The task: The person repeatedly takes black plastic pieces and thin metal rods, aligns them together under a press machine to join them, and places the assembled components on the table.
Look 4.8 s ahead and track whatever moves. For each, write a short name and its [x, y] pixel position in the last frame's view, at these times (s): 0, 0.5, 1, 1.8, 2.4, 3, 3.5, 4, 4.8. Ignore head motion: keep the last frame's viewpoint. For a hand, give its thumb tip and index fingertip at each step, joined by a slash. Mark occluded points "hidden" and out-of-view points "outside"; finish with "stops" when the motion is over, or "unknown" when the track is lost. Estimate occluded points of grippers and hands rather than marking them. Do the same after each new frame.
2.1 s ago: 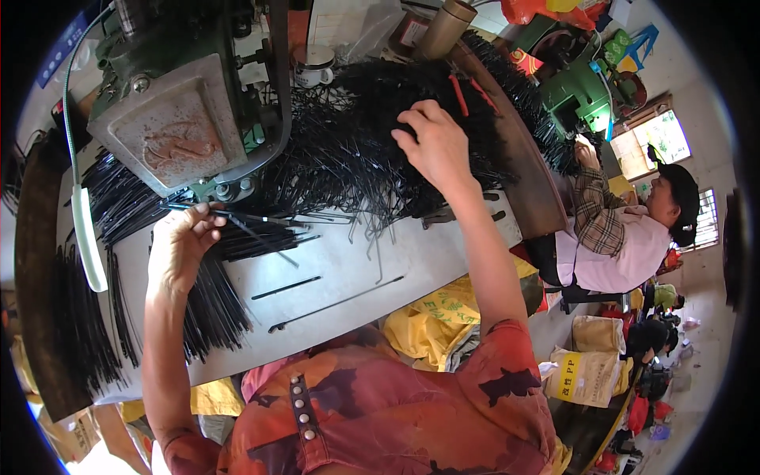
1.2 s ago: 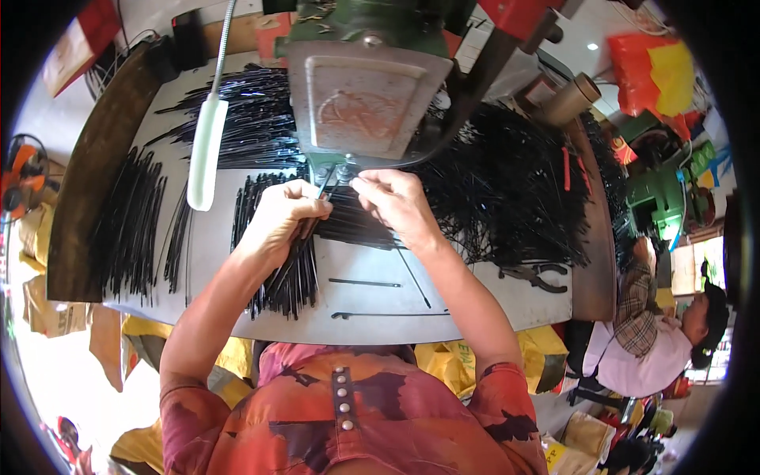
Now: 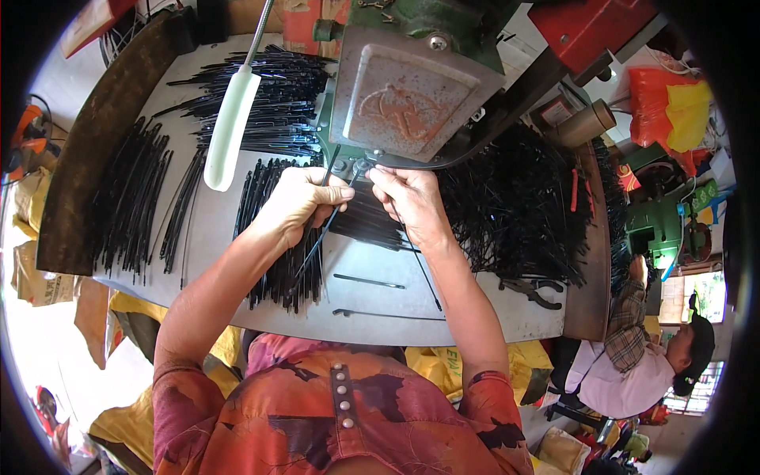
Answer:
black folding umbrella rib: [317, 232] [320, 233] [328, 240] [334, 235] [324, 224] [235, 211] stops
long thin metal rod: [414, 252] [413, 257] [382, 258] [364, 252] [341, 253] hidden hidden hidden hidden
short black strut: [369, 281] [369, 281] [369, 281] [369, 281] [369, 281] [369, 281] hidden hidden [342, 171]
left hand: [352, 192]/[345, 195] [353, 193]/[345, 197] [359, 189]/[349, 197] [361, 183]/[349, 186] [354, 183]/[342, 183] [328, 265]/[335, 258] [357, 233]/[353, 228] [325, 192]/[327, 184] [332, 179]/[338, 167]
right hand: [373, 173]/[369, 179] [375, 174]/[369, 181] [371, 176]/[367, 185] [370, 172]/[365, 184] [438, 240]/[442, 239] [442, 246]/[445, 247] [434, 221]/[438, 220] [397, 201]/[396, 200] [380, 182]/[377, 188]

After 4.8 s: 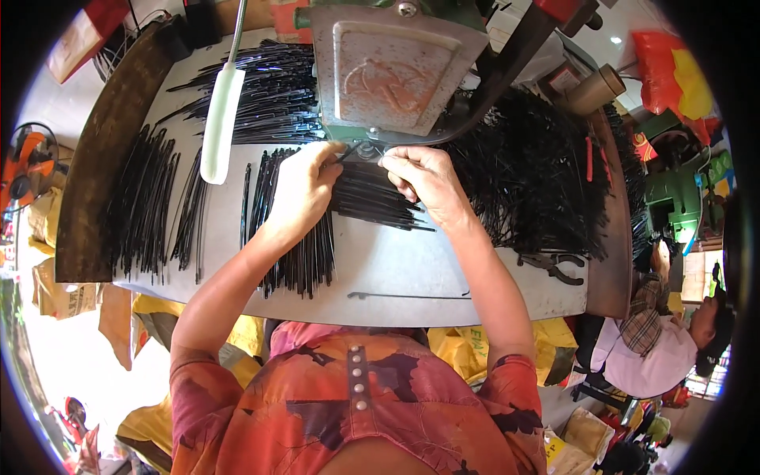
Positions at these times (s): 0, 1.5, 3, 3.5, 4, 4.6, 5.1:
short black strut: [347, 153] [357, 145] [397, 145] [396, 145] hidden hidden hidden
black folding umbrella rib: hidden hidden [340, 160] [339, 160] [316, 179] [349, 212] [345, 141]
left hand: [339, 162]/[344, 150] [351, 158]/[352, 148] [340, 167]/[344, 151] [339, 169]/[345, 153] [317, 184]/[313, 196] [354, 220]/[349, 234] [355, 160]/[360, 178]
right hand: [387, 161]/[385, 168] [384, 156]/[383, 163] [407, 141]/[404, 140] [405, 143]/[399, 137] [418, 161]/[415, 166] [373, 178]/[366, 182] [430, 135]/[420, 135]

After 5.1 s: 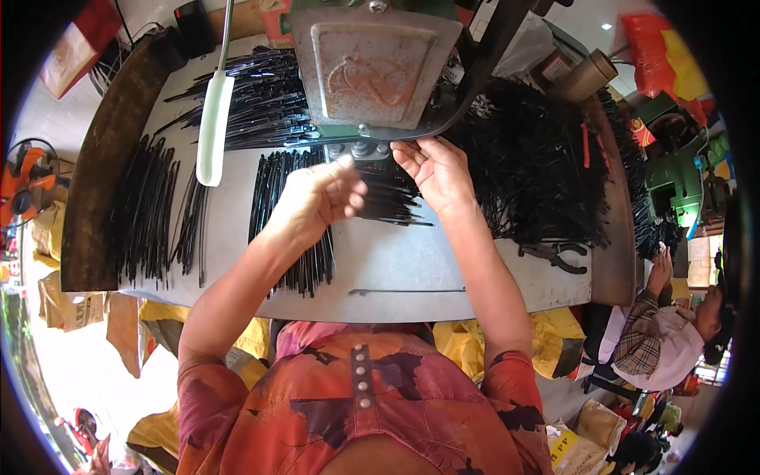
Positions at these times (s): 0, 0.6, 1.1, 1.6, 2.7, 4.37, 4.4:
black folding umbrella rib: [338, 141] [351, 137] [352, 139] [338, 141] [330, 211] [315, 224] [315, 224]
left hand: [348, 158]/[354, 176] [333, 132]/[341, 141] [333, 136]/[343, 146] [325, 137]/[334, 148] [330, 174]/[327, 176] [342, 177]/[338, 182] [342, 178]/[338, 182]
right hand: [423, 130]/[413, 131] [422, 131]/[409, 134] [420, 133]/[409, 137] [429, 142]/[423, 142] [462, 184]/[468, 168] [390, 190]/[380, 174] [387, 188]/[380, 172]

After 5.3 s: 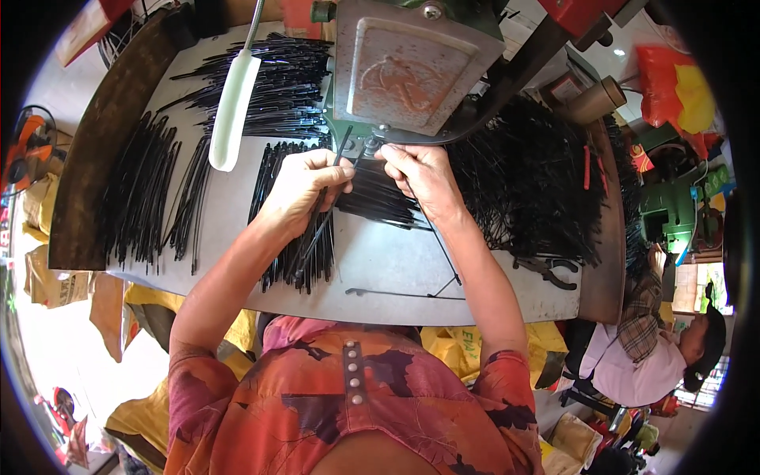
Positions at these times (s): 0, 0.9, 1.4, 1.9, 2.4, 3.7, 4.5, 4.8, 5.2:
black folding umbrella rib: [323, 214] [337, 218] [341, 213] [334, 205] [254, 199] hidden hidden hidden hidden
long thin metal rod: [427, 222] [398, 236] [379, 230] [354, 230] [254, 228] hidden hidden hidden hidden
short hooked wire: [445, 286] [445, 286] [445, 286] [445, 286] [452, 283] hidden [421, 261] stops
short hooked wire: hidden hidden hidden hidden hidden [482, 178] [445, 200] [446, 158] [410, 150]
short black strut: hidden hidden hidden hidden hidden hidden [355, 198] [337, 177] [343, 203]
left hand: [353, 170]/[349, 174] [362, 173]/[350, 184] [367, 164]/[361, 175] [362, 164]/[350, 168] [285, 161]/[278, 161] [371, 236]/[381, 221] [352, 200]/[353, 189] [339, 185]/[342, 175] [350, 176]/[351, 171]
right hand: [386, 148]/[379, 159] [380, 157]/[373, 167] [374, 150]/[371, 159] [400, 168]/[397, 174] [461, 267]/[459, 262] [509, 173]/[506, 174] [446, 197]/[450, 200] [444, 166]/[438, 169] [414, 147]/[406, 147]

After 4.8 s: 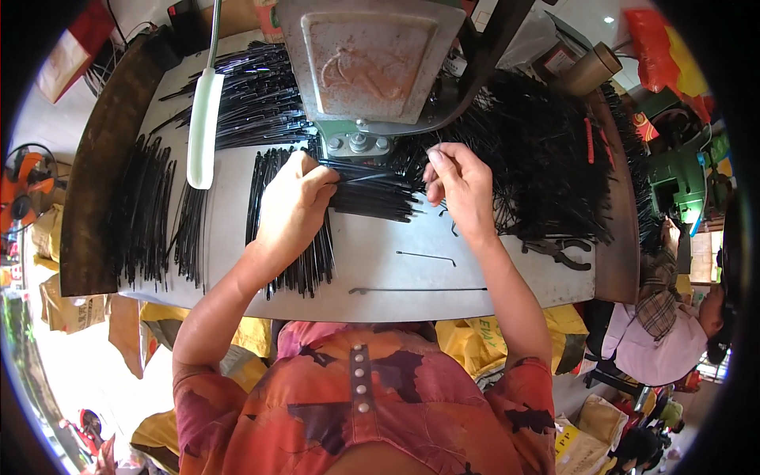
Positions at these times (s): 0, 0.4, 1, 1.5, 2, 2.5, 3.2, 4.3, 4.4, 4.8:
short hooked wire: [437, 145] [399, 141] [399, 138] [400, 136] [400, 136] [401, 136] [394, 139] hidden hidden hidden
short black strut: [327, 178] [335, 203] [336, 145] [343, 146] [344, 145] [344, 145] [347, 151] [401, 201] [403, 199] [391, 184]
left hand: [330, 185]/[332, 175] [338, 175]/[339, 170] [333, 161]/[335, 151] [341, 154]/[340, 142] [341, 152]/[343, 140] [338, 153]/[341, 141] [344, 162]/[339, 144] [266, 188]/[257, 196] [253, 186]/[252, 193] [303, 171]/[302, 172]
right hand: [435, 154]/[430, 157] [402, 137]/[394, 138] [400, 138]/[394, 135] [398, 136]/[392, 132] [396, 135]/[391, 132] [397, 135]/[391, 132] [393, 137]/[389, 135] [399, 169]/[397, 185] [397, 166]/[397, 184] [377, 149]/[382, 167]

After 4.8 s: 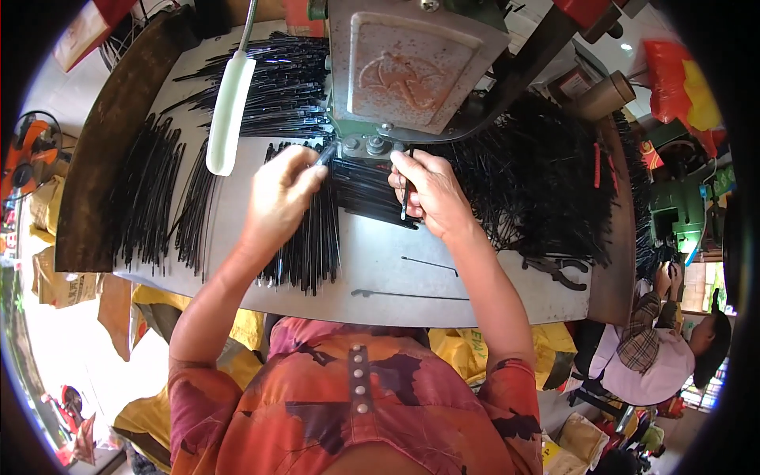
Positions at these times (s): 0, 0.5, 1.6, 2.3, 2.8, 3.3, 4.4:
black folding umbrella rib: [316, 164] [346, 157] [341, 208] [362, 140] [366, 136] [360, 137] [377, 179]
left hand: [319, 168]/[318, 169] [350, 159]/[350, 147] [351, 198]/[348, 216] [350, 129]/[360, 145] [349, 126]/[354, 139] [343, 129]/[351, 143] [356, 152]/[360, 153]
right hand: [395, 154]/[398, 172] [392, 149]/[394, 168] [375, 161]/[368, 170] [427, 137]/[414, 134] [427, 136]/[415, 136] [418, 138]/[407, 136] [551, 175]/[553, 168]

